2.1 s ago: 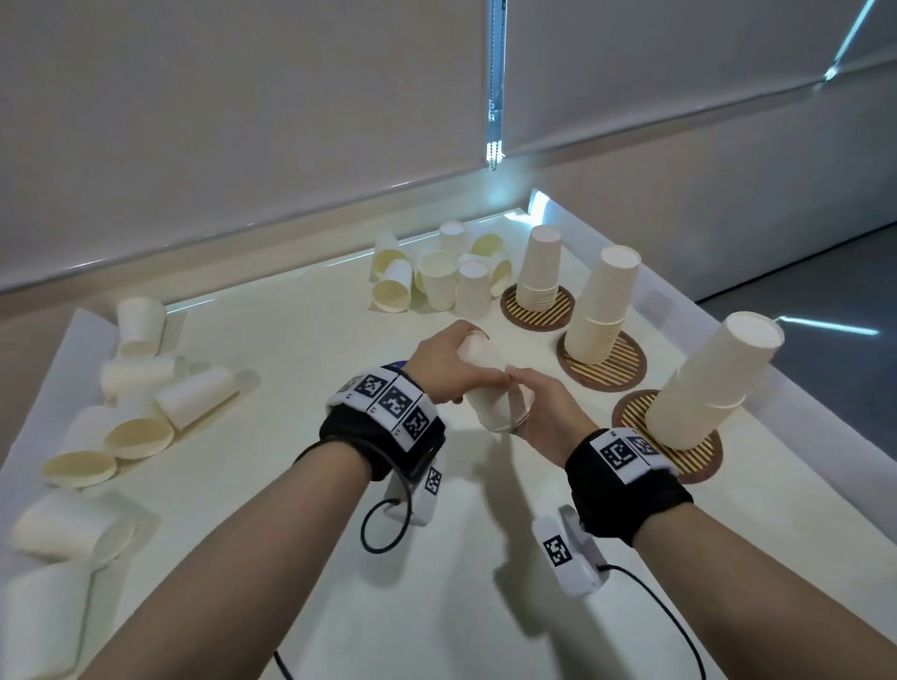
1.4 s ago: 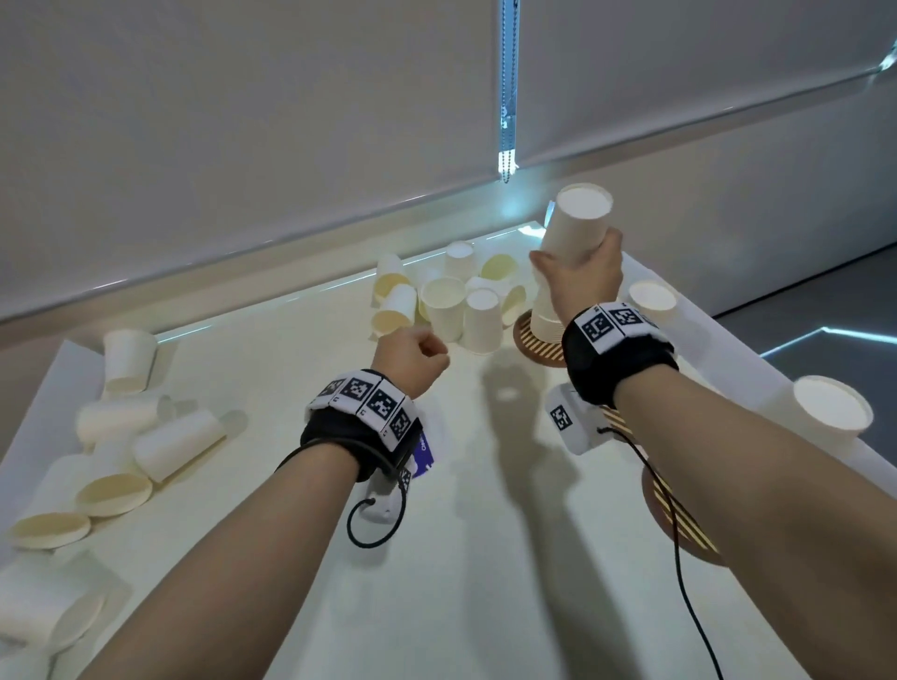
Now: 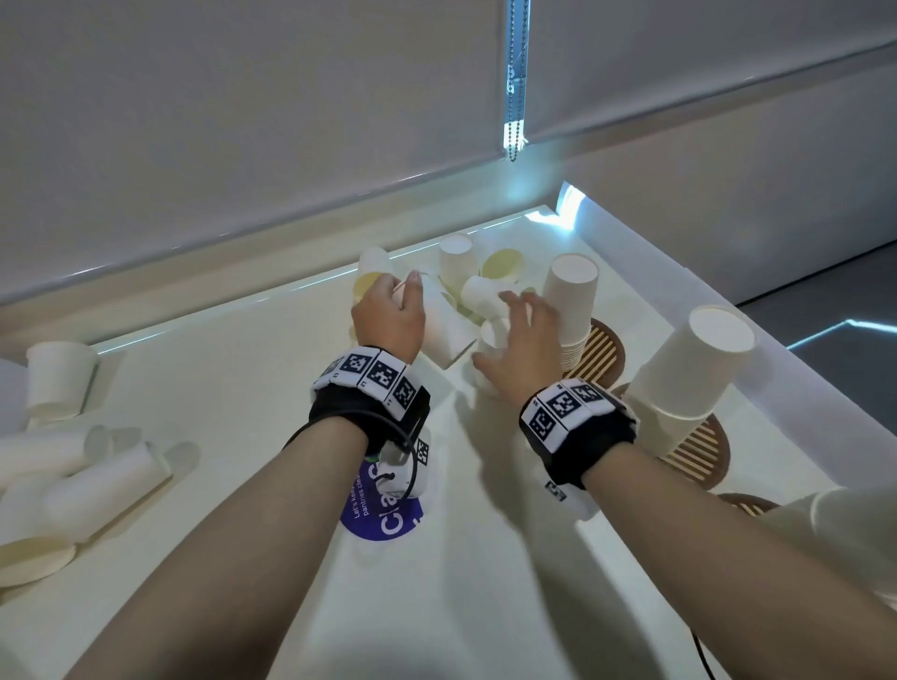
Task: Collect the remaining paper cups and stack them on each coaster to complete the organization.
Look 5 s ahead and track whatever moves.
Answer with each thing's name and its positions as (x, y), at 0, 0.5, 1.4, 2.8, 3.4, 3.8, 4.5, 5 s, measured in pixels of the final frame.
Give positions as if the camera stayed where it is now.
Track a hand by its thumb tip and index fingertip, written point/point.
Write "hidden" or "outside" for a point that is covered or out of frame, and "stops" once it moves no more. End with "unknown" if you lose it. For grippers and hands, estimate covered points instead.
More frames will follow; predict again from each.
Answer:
white paper cup: (442, 325) (395, 324) hidden hidden hidden hidden hidden hidden
white paper cup: (492, 344) (449, 323) (575, 278) (581, 291) (581, 291) hidden hidden hidden
white paper cup: (423, 285) (423, 285) (423, 285) (401, 369) hidden hidden hidden hidden
white paper cup: (485, 296) (485, 296) (485, 296) (463, 312) (440, 380) (523, 263) (585, 276) (585, 283)
white paper cup: (376, 323) (376, 323) (376, 323) (376, 323) (376, 323) (376, 323) (376, 323) (403, 331)
left hand: (410, 268)/(410, 297) (368, 306)/(389, 323) (462, 348)/(480, 340) (436, 367)/(398, 322) (461, 396)/(430, 342) (530, 265)/(504, 225) (448, 320)/(449, 291) (385, 309)/(382, 303)
right hand: (476, 353)/(503, 297) (453, 317)/(485, 273) (551, 286)/(593, 234) (493, 315)/(476, 310) (449, 386)/(428, 355) (557, 278)/(561, 229) (573, 297)/(619, 227) (475, 308)/(465, 265)

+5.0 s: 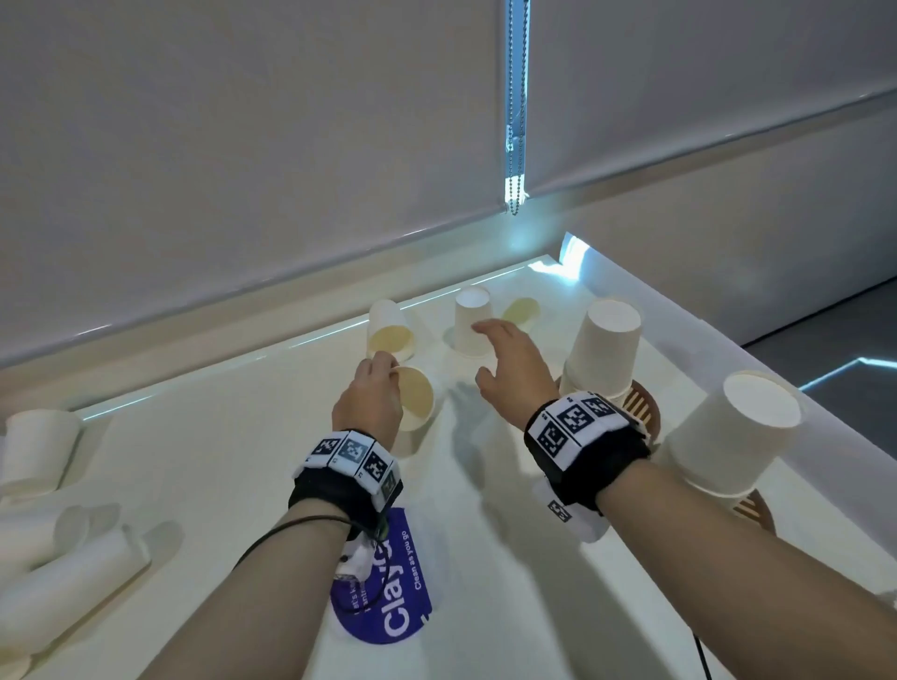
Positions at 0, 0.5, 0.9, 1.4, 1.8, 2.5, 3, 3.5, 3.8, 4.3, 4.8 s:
white paper cup: (411, 397) (402, 376) (417, 396) (351, 383) (371, 433) hidden hidden hidden hidden hidden hidden
white paper cup: (472, 317) (472, 317) (469, 323) (453, 363) (448, 399) (490, 461) (468, 413) (610, 210) (615, 298) (609, 333) (609, 333)
left hand: (390, 369)/(387, 362) (389, 386)/(398, 373) (440, 453)/(454, 397) (388, 392)/(343, 382) (418, 442)/(387, 365) (485, 498)/(463, 429) (477, 462)/(447, 415) (464, 374)/(455, 341) (408, 377)/(400, 351) (399, 382)/(402, 341) (400, 386)/(385, 340)
right hand: (486, 367)/(474, 322) (467, 359)/(468, 293) (483, 338)/(481, 308) (495, 347)/(487, 365) (488, 374)/(497, 384) (475, 457)/(493, 421) (457, 431)/(466, 363) (588, 196)/(633, 113) (601, 295)/(629, 253) (487, 315)/(475, 286) (478, 334)/(464, 292)

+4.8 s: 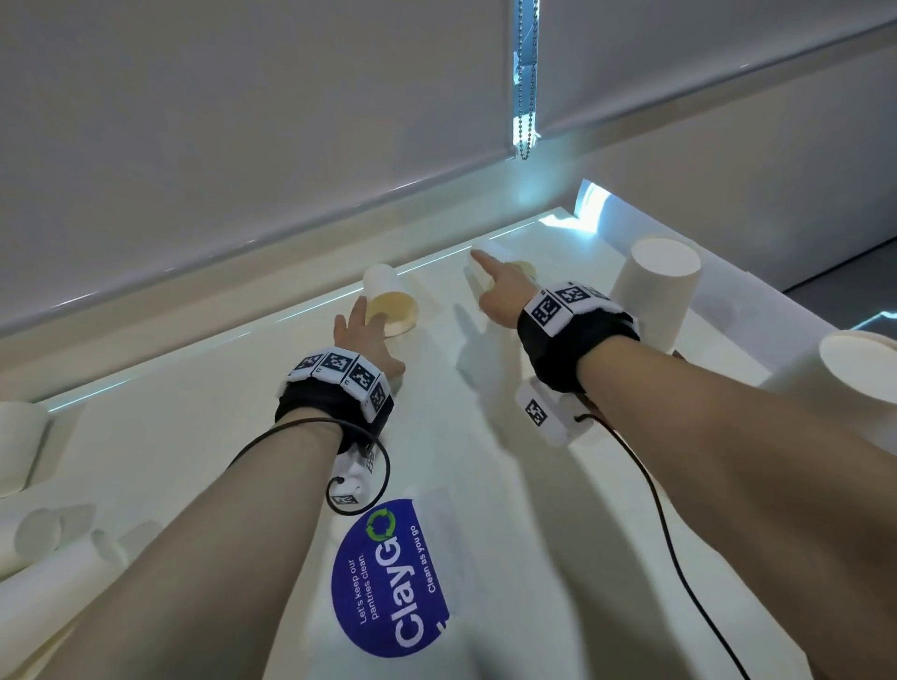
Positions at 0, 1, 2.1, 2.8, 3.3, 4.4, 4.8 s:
white paper cup: (388, 299) (403, 318) outside hidden hidden hidden hidden
white paper cup: (502, 266) (474, 285) outside (506, 527) (689, 215) (659, 290) (659, 290)
white paper cup: (56, 592) (56, 592) (56, 592) (56, 592) (56, 592) (61, 585) (199, 543)
left hand: (400, 363)/(381, 312) (401, 346)/(374, 312) outside/(378, 531) (503, 540)/(435, 449) (545, 409)/(492, 339) outside (90, 549)/(117, 541)
right hand: (488, 301)/(470, 252) (469, 300)/(479, 293) outside (588, 497)/(566, 459) (615, 267)/(713, 218) (606, 382)/(690, 382) (242, 580)/(303, 470)

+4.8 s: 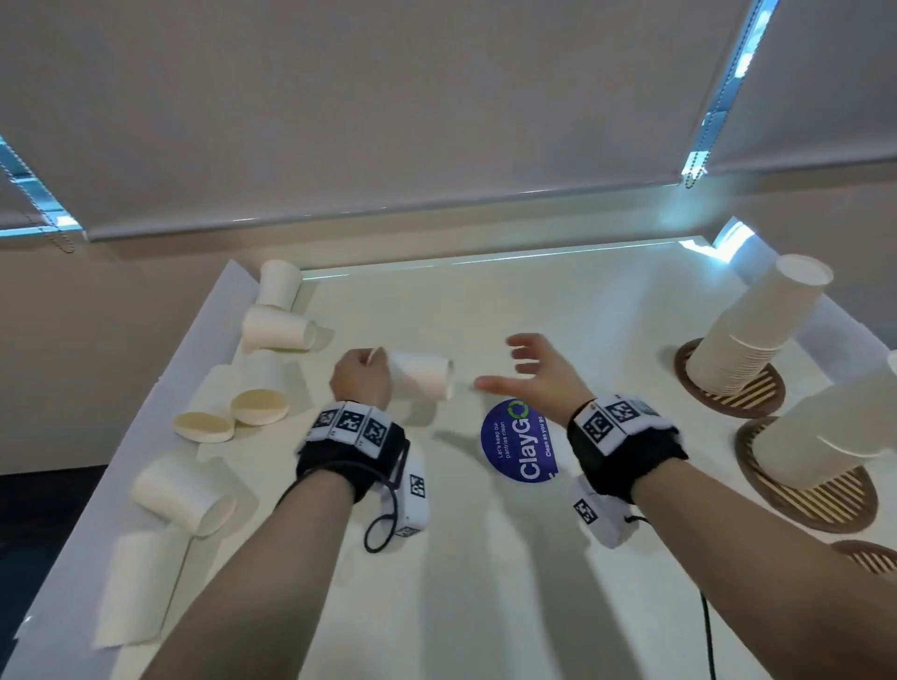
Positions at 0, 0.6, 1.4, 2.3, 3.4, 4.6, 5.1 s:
white paper cup: (413, 376) (456, 399) (481, 409) outside outside stops
white paper cup: (261, 388) (254, 375) (429, 413) hidden hidden hidden hidden
white paper cup: (140, 586) (140, 586) (140, 586) (140, 586) (181, 560) (466, 460) (554, 441)
white paper cup: (184, 495) (184, 495) (184, 495) (184, 495) (184, 495) (234, 474) (441, 404)
left hand: (377, 349)/(377, 355) (270, 409)/(272, 379) (430, 412)/(445, 384) (574, 450)/(589, 452) (234, 558)/(166, 559) (286, 483)/(242, 470) (466, 383)/(439, 392)
right hand: (476, 383)/(504, 345) (460, 412)/(471, 375) (501, 381)/(508, 407) outside (543, 485)/(551, 474) (504, 461)/(491, 458) (603, 445)/(581, 448)

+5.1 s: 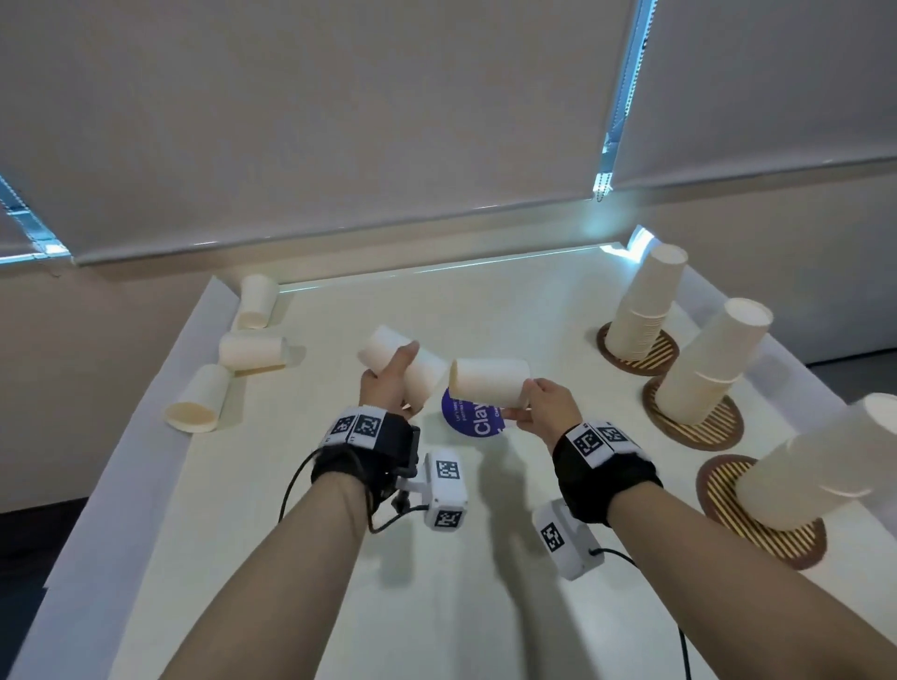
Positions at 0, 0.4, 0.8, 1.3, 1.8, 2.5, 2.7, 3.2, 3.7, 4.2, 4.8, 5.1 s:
white paper cup: (402, 362) (522, 364) (721, 259) (741, 333) (731, 333) stops
white paper cup: (199, 398) (199, 398) (199, 398) (199, 398) (199, 398) (293, 365) (346, 357) (371, 349) (363, 333) (342, 307) (352, 310) (360, 313)
white paper cup: (254, 352) (254, 352) (254, 352) (254, 352) (254, 352) (254, 352) (254, 352) (258, 361) (333, 325) (324, 301) (334, 304) (343, 306)
white paper cup: (256, 301) (256, 301) (256, 301) (256, 301) (256, 301) (256, 301) (256, 301) (256, 301) (256, 301) (256, 301) (264, 291) (277, 289)
left hand: (421, 346)/(402, 360) (548, 357)/(533, 359) (714, 286)/(685, 267) (513, 344)/(517, 349) (264, 380)/(263, 379) (308, 378)/(284, 359) (363, 339)/(356, 336) (262, 337)/(216, 342) (311, 297)/(320, 292) (296, 271)/(304, 283) (276, 302)/(236, 300) (286, 301)/(241, 296)
right hand: (529, 387)/(513, 392) (563, 361)/(560, 377) (683, 293)/(737, 263) (692, 343)/(753, 337) (562, 369)/(579, 370) (360, 387)/(358, 343) (353, 379)/(354, 330) (373, 371)/(378, 332) (354, 350)/(372, 313) (336, 327)/(355, 297) (347, 330)/(363, 299) (353, 332)/(373, 302)

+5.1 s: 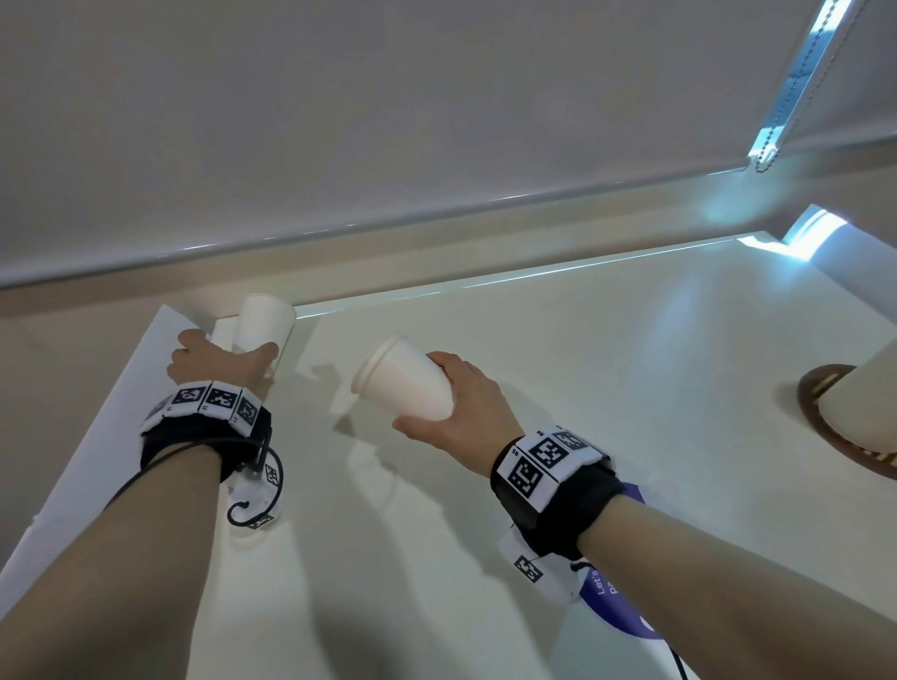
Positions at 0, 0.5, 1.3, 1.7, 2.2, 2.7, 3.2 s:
white paper cup: (404, 380) (409, 386) outside outside outside hidden outside
white paper cup: (262, 327) (306, 333) (480, 614) (620, 611) hidden hidden hidden
left hand: (275, 348)/(203, 342) (310, 360)/(261, 334) (533, 637)/(462, 531) (568, 537)/(551, 600) outside outside outside
right hand: (394, 419)/(422, 356) (401, 427)/(425, 363) outside/(553, 636) outside/(715, 615) outside outside outside

